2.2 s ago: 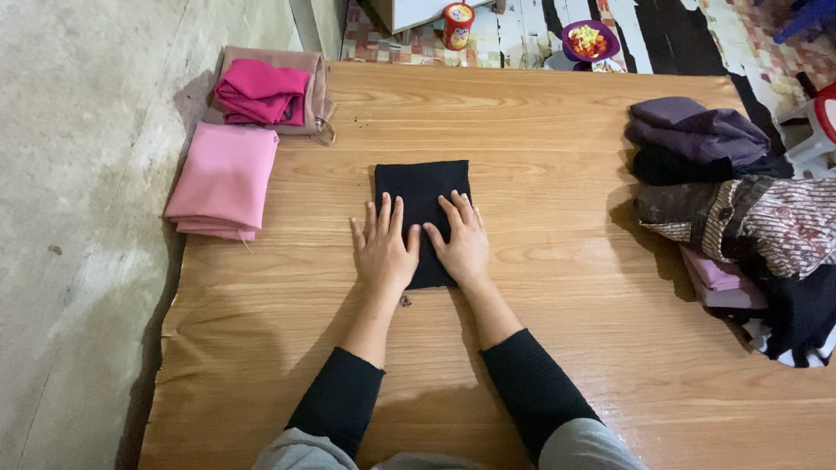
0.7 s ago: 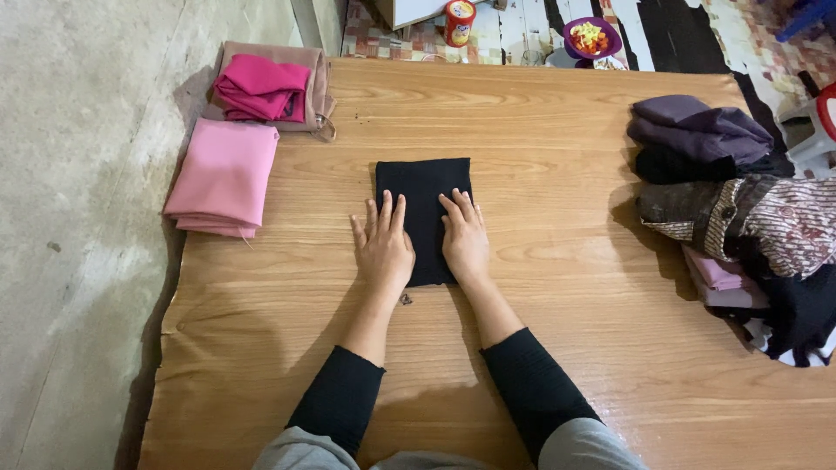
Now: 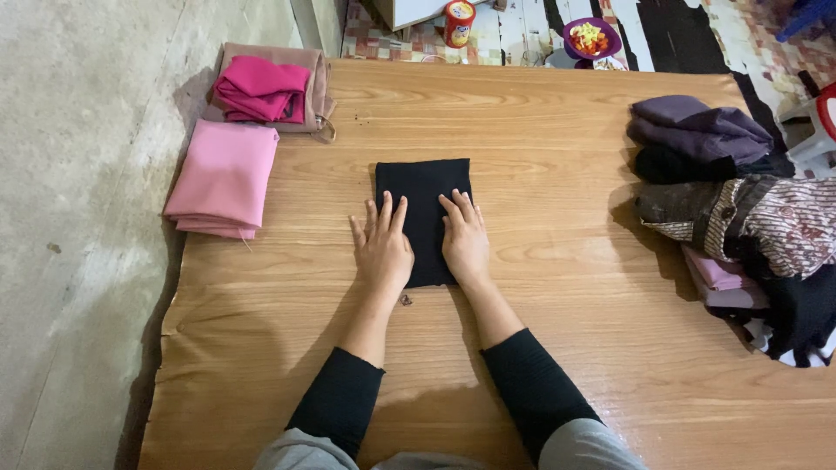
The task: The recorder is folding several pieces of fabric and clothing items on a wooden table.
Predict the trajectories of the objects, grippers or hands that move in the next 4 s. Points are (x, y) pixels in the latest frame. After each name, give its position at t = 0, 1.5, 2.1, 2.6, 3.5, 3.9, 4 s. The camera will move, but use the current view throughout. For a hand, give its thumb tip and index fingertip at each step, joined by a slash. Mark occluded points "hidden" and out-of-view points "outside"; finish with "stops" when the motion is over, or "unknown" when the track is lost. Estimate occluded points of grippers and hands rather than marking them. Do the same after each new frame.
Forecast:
black folded cloth: (425, 222) (426, 238) (429, 248) (429, 245) (339, 219) (385, 238) (393, 240)
left hand: (401, 232)/(400, 197) (417, 254)/(402, 210) (423, 247)/(414, 213) (409, 244)/(408, 207) (336, 202)/(325, 172) (442, 245)/(431, 201) (453, 252)/(448, 207)
right hand: (447, 216)/(443, 196) (378, 263)/(384, 216) (432, 241)/(447, 202) (485, 217)/(494, 201) (483, 219)/(489, 206) stops

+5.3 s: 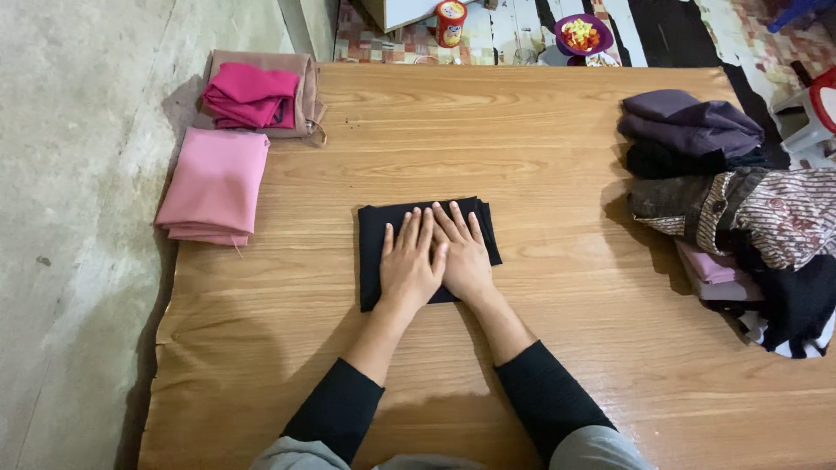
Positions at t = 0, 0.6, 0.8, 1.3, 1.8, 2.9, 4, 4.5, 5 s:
black folded cloth: (426, 253) (425, 253) (425, 252) (424, 254) (425, 256) (424, 256) (442, 238) (406, 260) (411, 260)
left hand: (446, 241)/(428, 209) (411, 233)/(395, 198) (422, 247)/(408, 215) (424, 248)/(408, 216) (422, 248)/(408, 219) (400, 240)/(376, 206) (447, 263)/(441, 229) (386, 234)/(378, 213) (418, 248)/(404, 215)
right hand: (429, 245)/(428, 215) (430, 241)/(428, 213) (431, 241)/(429, 215) (456, 228)/(479, 194) (416, 248)/(420, 217) (427, 245)/(433, 212) (454, 229)/(466, 203) (458, 228)/(461, 222) (415, 251)/(422, 219)

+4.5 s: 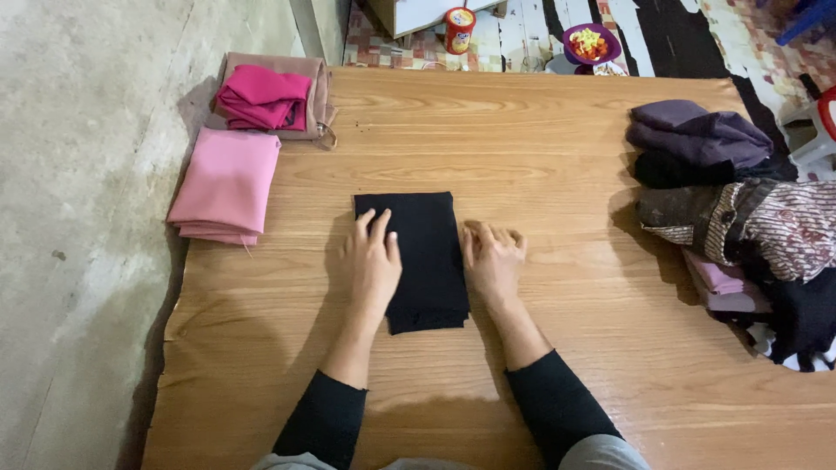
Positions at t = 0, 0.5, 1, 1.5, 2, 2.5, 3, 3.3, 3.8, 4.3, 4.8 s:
black folded cloth: (414, 260) (419, 260) (418, 264) (420, 264) (383, 264) (342, 254) (342, 254) (342, 254) (340, 250) (236, 204) (234, 198)
light pink folded cloth: (226, 184) (226, 184) (226, 184) (226, 184) (226, 184) (224, 180) (256, 180) (354, 236) (348, 240) (233, 189) (233, 182)
left hand: (393, 234)/(385, 212) (425, 248)/(412, 216) (431, 263)/(413, 221) (399, 278)/(363, 249) (354, 267)/(334, 240) (279, 231)/(235, 181) (259, 223)/(231, 183) (346, 290)/(344, 244) (397, 304)/(385, 258) (285, 230)/(275, 194) (405, 244)/(379, 204)
right hand: (466, 230)/(469, 224) (422, 252)/(429, 220) (443, 243)/(454, 212) (455, 235)/(466, 215) (456, 235)/(462, 217) (450, 240)/(459, 218) stops

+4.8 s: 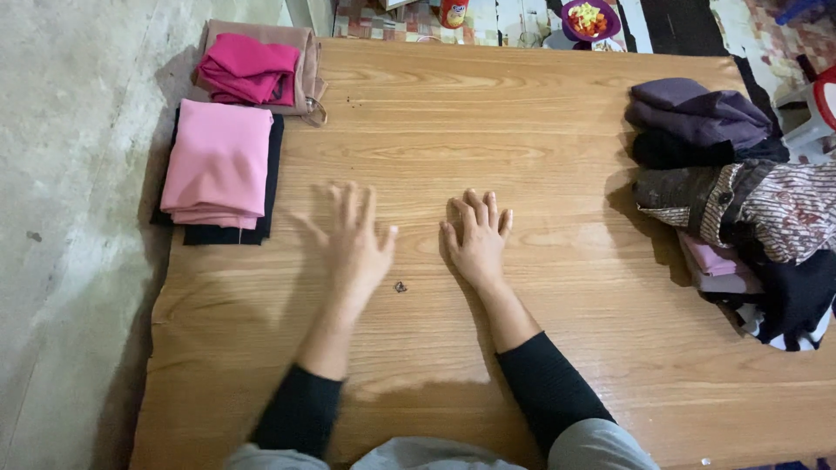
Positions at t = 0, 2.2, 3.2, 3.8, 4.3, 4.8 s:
brown patterned shirt with stripes: (745, 205) (766, 184) (648, 285) (469, 221) (476, 249) (463, 329)
left hand: (399, 227)/(372, 186) (415, 237)/(388, 202) (414, 234)/(387, 201) (347, 221)/(307, 203) (320, 257)/(307, 229) (217, 293)/(214, 269)
right hand: (445, 224)/(457, 200) (751, 132)/(789, 104) (509, 124)/(512, 97) (566, 243)/(576, 209) (684, 284)/(687, 255) unknown

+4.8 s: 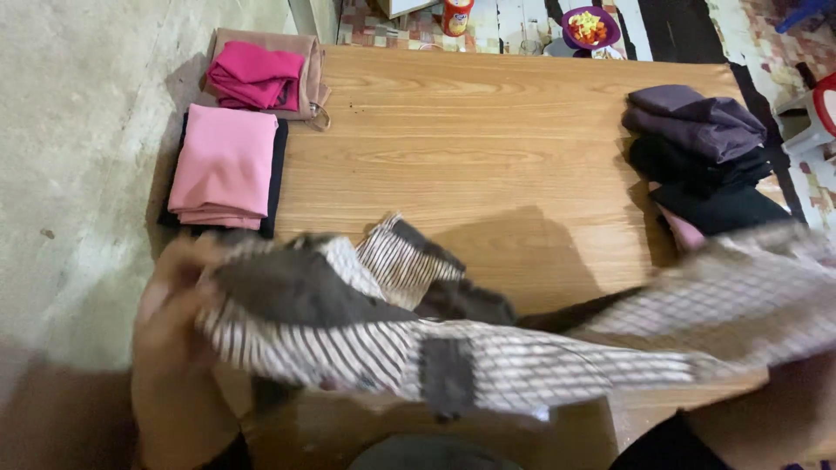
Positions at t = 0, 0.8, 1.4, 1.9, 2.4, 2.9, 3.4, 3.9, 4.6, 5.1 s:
brown patterned shirt with stripes: (464, 333) (471, 181) (473, 201) (464, 263) (464, 264) (460, 261) (459, 258) (470, 275) (467, 261) (471, 248)
left hand: (226, 292)/(223, 269) (281, 248)/(297, 197) (326, 300)/(316, 245) (386, 241)/(383, 199) (418, 230)/(409, 198) (348, 159)/(340, 124) (322, 166)/(314, 148) (231, 176)/(172, 174) (423, 203)/(406, 166) (424, 215)/(402, 172)

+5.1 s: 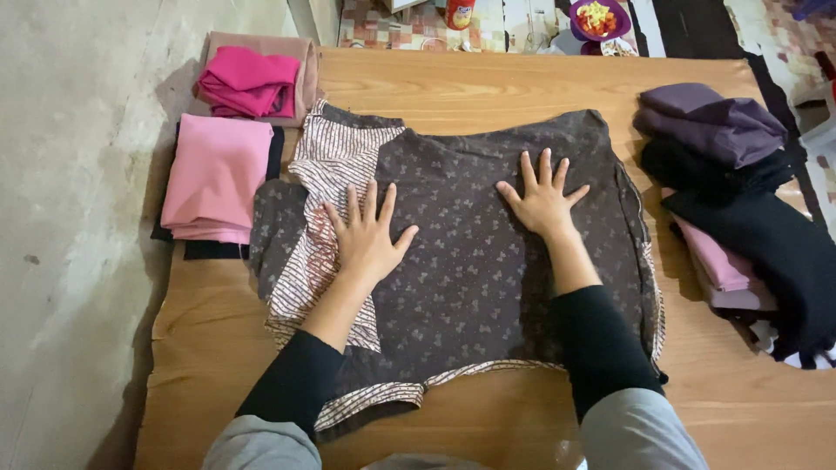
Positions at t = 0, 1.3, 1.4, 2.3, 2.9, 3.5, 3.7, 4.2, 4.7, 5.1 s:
black folded cloth: (218, 193) (218, 193) (218, 193) (218, 193) (207, 185) (136, 58) (243, 97) (232, 80) (233, 87) (218, 94)
light pink folded cloth: (216, 176) (216, 176) (216, 176) (216, 176) (200, 163) (121, 37) (233, 79) (222, 57) (241, 62) (227, 66)
left hand: (414, 228)/(390, 184) (204, 281)/(187, 277) (203, 259)/(199, 246) (191, 224)/(199, 224) (190, 193)/(204, 181) (138, 68)/(153, 46) (237, 103)/(237, 97) (226, 101)/(227, 87) (252, 107)/(250, 110) (350, 228)/(311, 174)
right hand: (500, 184)/(528, 152) (453, 218)/(466, 183) (453, 218)/(466, 183) (458, 220)/(471, 184) stops

